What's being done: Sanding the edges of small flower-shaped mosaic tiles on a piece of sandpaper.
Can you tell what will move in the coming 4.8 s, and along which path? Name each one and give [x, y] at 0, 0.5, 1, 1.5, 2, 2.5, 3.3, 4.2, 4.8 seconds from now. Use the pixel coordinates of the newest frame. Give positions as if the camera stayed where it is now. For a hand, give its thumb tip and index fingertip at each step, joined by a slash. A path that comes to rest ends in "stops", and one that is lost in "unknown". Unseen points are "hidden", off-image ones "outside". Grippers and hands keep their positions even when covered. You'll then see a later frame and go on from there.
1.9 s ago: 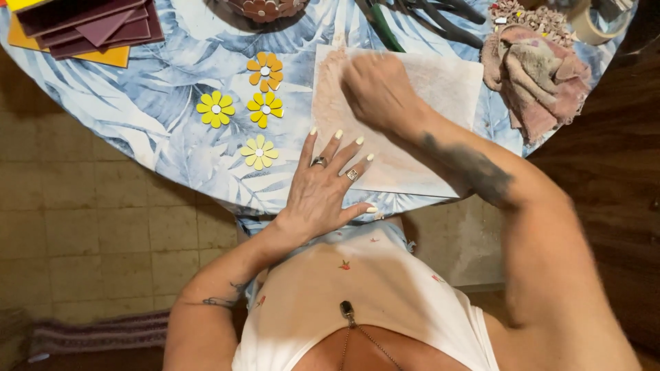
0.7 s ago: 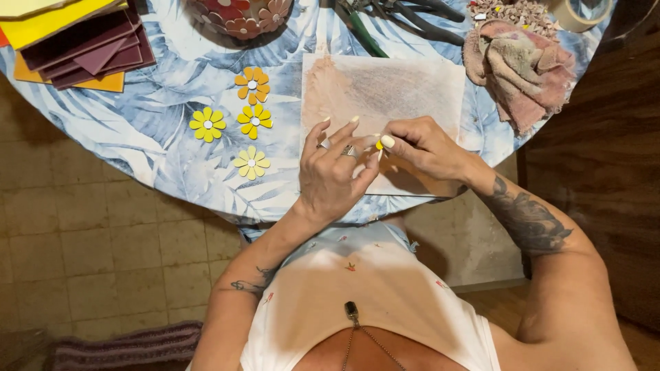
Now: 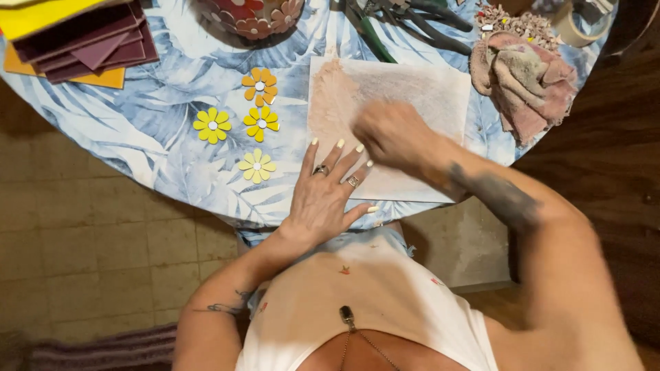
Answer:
small yellow petal-shaped tile: hidden hidden hidden [394, 144] [386, 152] hidden hidden [407, 154] [394, 169]
left hand: [372, 205]/[369, 164] [376, 211]/[369, 167] [374, 211]/[366, 164] [377, 172]/[374, 143] [381, 163]/[380, 152] [377, 197]/[372, 165] [369, 212]/[366, 172] [382, 184]/[383, 153] [392, 179]/[395, 163]
right hand: [359, 134]/[364, 134] [436, 158]/[436, 157] [358, 117]/[364, 113] [399, 146]/[403, 153] [389, 151]/[397, 163] [440, 158]/[445, 162] [433, 168]/[435, 172] [413, 156]/[410, 162] [396, 164]/[403, 179]

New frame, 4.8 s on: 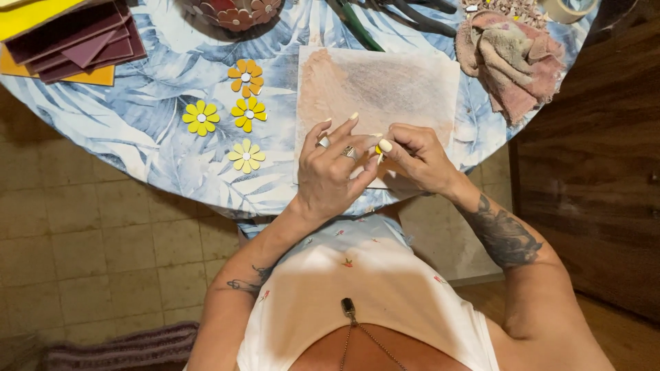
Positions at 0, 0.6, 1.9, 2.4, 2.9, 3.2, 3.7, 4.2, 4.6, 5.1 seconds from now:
small yellow petal-shaped tile: [378, 149] [383, 149] hidden hidden [360, 139] [360, 138] [362, 141] [368, 137] [373, 134] [378, 130]
left hand: [377, 159]/[379, 144] [378, 162]/[383, 143] [363, 200]/[357, 154] [368, 201]/[360, 155] [349, 158]/[360, 125] [349, 153]/[361, 122] [351, 153]/[361, 125] [366, 173]/[368, 142] [370, 190]/[364, 147] [367, 190]/[361, 150]
right hand: [381, 145]/[389, 160] [388, 143]/[390, 161] [363, 132]/[372, 131] [401, 147]/[405, 147] [363, 134]/[361, 152] [363, 131]/[370, 155] [370, 133]/[374, 160] [415, 146]/[425, 153] [370, 110]/[376, 114] [381, 128]/[387, 145]

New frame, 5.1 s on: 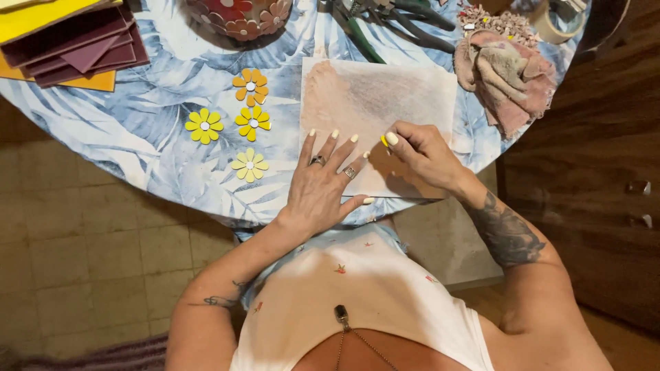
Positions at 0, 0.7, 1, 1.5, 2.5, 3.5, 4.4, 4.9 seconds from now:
small yellow petal-shaped tile: [385, 140] hidden hidden hidden [381, 151] [381, 155] hidden hidden
left hand: [371, 199]/[366, 158] [373, 207]/[366, 158] [373, 208]/[366, 157] [376, 212]/[366, 159] [370, 163]/[380, 136] [374, 168]/[384, 141] [374, 185]/[376, 152] [383, 203]/[375, 154]
right hand: [388, 138]/[393, 154] [400, 146]/[405, 148] [322, 91]/[331, 94] [333, 98]/[338, 99] [386, 149]/[382, 163] [388, 152]/[380, 168] [389, 138]/[391, 139] [444, 160]/[441, 156]

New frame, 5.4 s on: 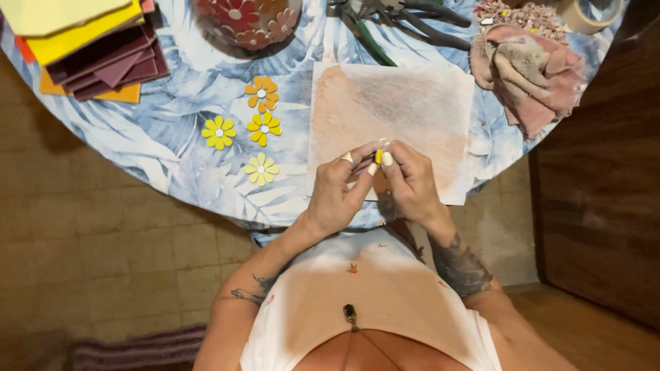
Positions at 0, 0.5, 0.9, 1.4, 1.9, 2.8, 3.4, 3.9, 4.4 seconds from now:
small yellow petal-shaped tile: [378, 157] [379, 152] [376, 156] [372, 157] [325, 158] [268, 137] [258, 133] stops
left hand: [373, 168]/[379, 143] [364, 167]/[376, 141] [364, 166]/[380, 137] [362, 163]/[377, 139] [263, 204]/[277, 185] [202, 159]/[204, 142] stops
right hand: [386, 154]/[382, 170] [386, 150]/[381, 163] [381, 152]/[378, 166] [382, 154]/[375, 171] [328, 160]/[331, 163] [272, 144]/[276, 133] [263, 135]/[268, 130] [264, 133]/[267, 130] [266, 130]/[268, 121]

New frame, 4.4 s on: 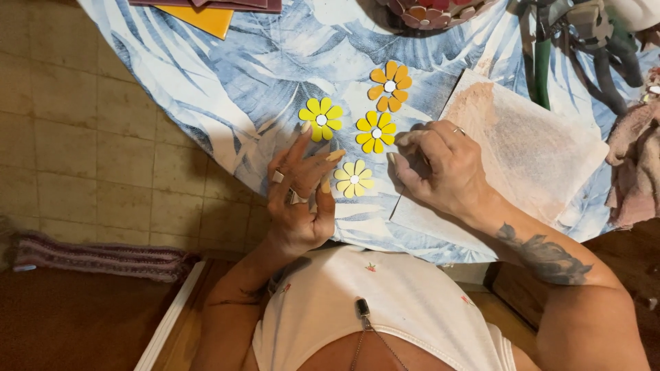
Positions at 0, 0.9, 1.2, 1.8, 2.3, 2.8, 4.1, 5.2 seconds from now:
small yellow petal-shaped tile: [378, 146] [378, 146] [378, 146] [452, 184] [526, 258] hidden hidden hidden
left hand: [326, 181]/[337, 162] [324, 182]/[338, 163] [325, 183]/[338, 162] [395, 231]/[421, 220] [534, 253]/[524, 265] [561, 254]/[534, 260] [476, 274]/[501, 241] [482, 291]/[495, 240]
right hand: [395, 152]/[402, 144] [393, 147]/[403, 139] [395, 147]/[403, 139] [453, 189]/[469, 187] [528, 266]/[537, 267] [557, 263]/[524, 258] [496, 142]/[495, 151] [534, 254]/[532, 251]

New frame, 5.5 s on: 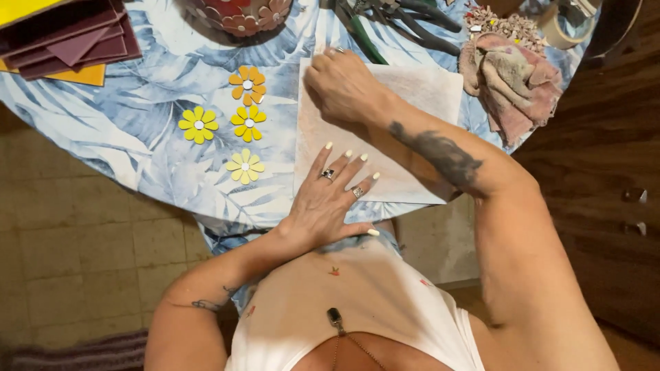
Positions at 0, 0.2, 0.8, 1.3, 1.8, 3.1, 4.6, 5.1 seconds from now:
small yellow petal-shaped tile: hidden hidden [398, 179] [394, 176] hidden hidden [383, 146] [390, 149]
left hand: [378, 230]/[375, 176] [376, 231]/[374, 177] [382, 184]/[396, 166] [387, 185]/[379, 182] [390, 194]/[381, 189] [377, 230]/[368, 177] [374, 162]/[378, 130] [382, 163]/[388, 144]
right hand: [309, 83]/[322, 86] [384, 155]/[386, 149] [404, 184]/[402, 193] [406, 174]/[403, 187] [394, 182]/[399, 193] [323, 94]/[329, 97] [388, 139]/[386, 158] [398, 145]/[395, 169]

